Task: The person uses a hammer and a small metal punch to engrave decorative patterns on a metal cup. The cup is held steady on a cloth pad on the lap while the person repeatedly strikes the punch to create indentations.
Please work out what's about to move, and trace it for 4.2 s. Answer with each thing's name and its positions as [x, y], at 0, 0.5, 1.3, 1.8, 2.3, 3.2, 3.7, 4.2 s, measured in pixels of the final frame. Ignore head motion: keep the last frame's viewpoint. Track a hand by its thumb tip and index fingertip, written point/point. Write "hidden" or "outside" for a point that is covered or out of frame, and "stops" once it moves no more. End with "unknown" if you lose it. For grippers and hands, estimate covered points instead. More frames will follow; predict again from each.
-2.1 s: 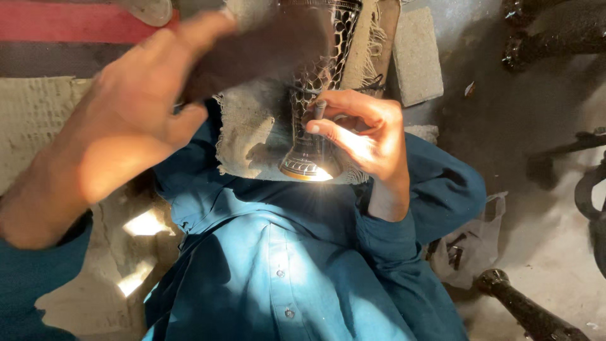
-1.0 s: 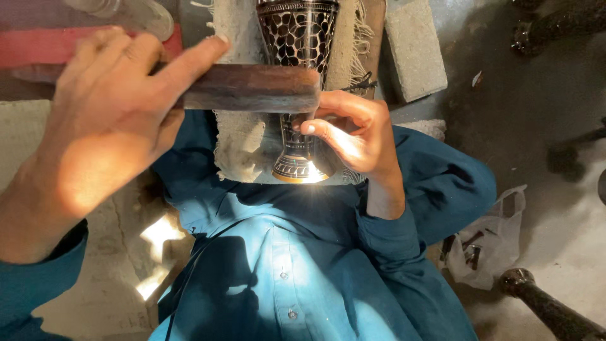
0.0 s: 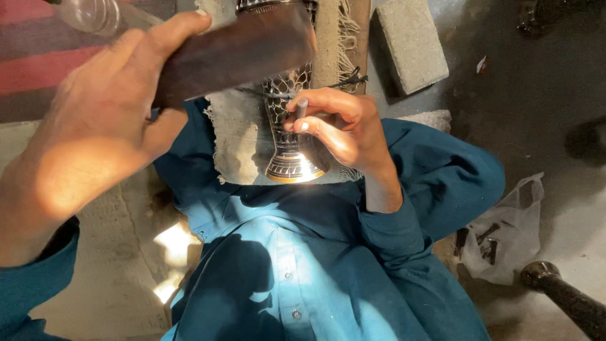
flat wooden striking stick: [185, 71] [165, 81] [205, 245] stops
small metal punch: [300, 111] [352, 83] [329, 111] [307, 135] [299, 277] [357, 114] [343, 101] hidden
engraved black metal vase: [279, 33] [279, 33] [279, 33] [299, 75] [348, 176] [240, 79] [231, 56] [229, 7]
black cord: [279, 95] [279, 95] [279, 95] [278, 98] [245, 194] [278, 110] [284, 99] [291, 46]
left hand: [172, 104]/[205, 35] [155, 102]/[181, 34] [172, 124]/[169, 97] unknown
right hand: [301, 125]/[297, 110] [350, 88]/[351, 74] [312, 121]/[311, 103] [285, 130]/[293, 138] [277, 287]/[295, 260] [335, 105]/[337, 92] [313, 85]/[307, 79] [293, 82]/[294, 74]

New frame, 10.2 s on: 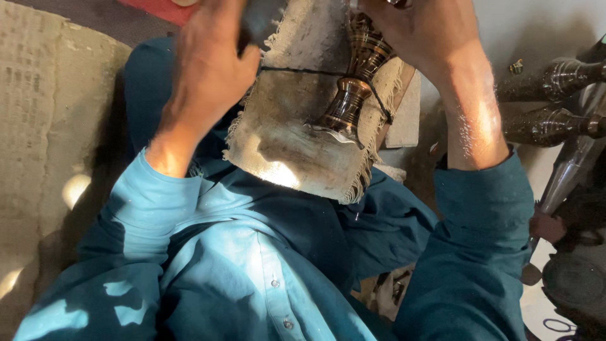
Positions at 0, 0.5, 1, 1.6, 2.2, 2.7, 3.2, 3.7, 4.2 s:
flat wooden striking stick: [254, 21] [260, 15] [259, 6] [271, 9] [265, 7] [287, 2] outside outside outside
left hand: [248, 37]/outside [245, 41]/outside [246, 33]/outside [254, 30]/outside [252, 28]/outside [263, 21]/outside [263, 20]/outside [278, 13]/outside [284, 16]/outside

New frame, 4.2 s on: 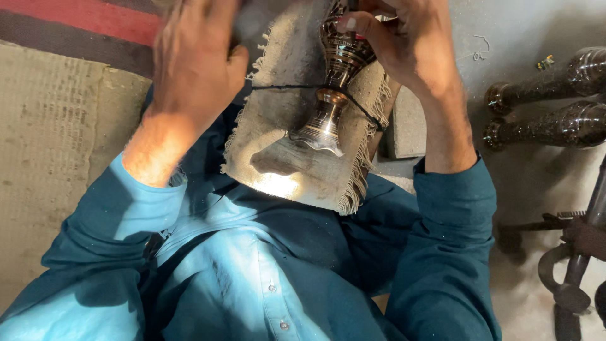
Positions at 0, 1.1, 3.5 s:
flat wooden striking stick: [250, 19] [253, 9] outside
small metal punch: [352, 8] [370, 9] [403, 17]
left hand: [229, 40]/outside [234, 34]/outside [240, 7]/outside
right hand: [349, 22]/[355, 3] [363, 20]/[367, 6] [399, 24]/[404, 7]

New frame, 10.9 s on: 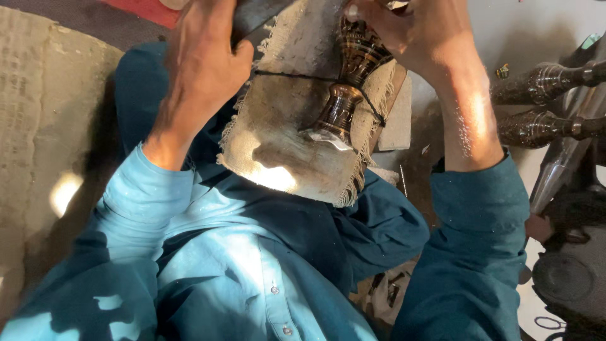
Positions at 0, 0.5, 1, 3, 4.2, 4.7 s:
flat wooden striking stick: [252, 15] [247, 12] [264, 12] hidden [165, 107] [158, 111]

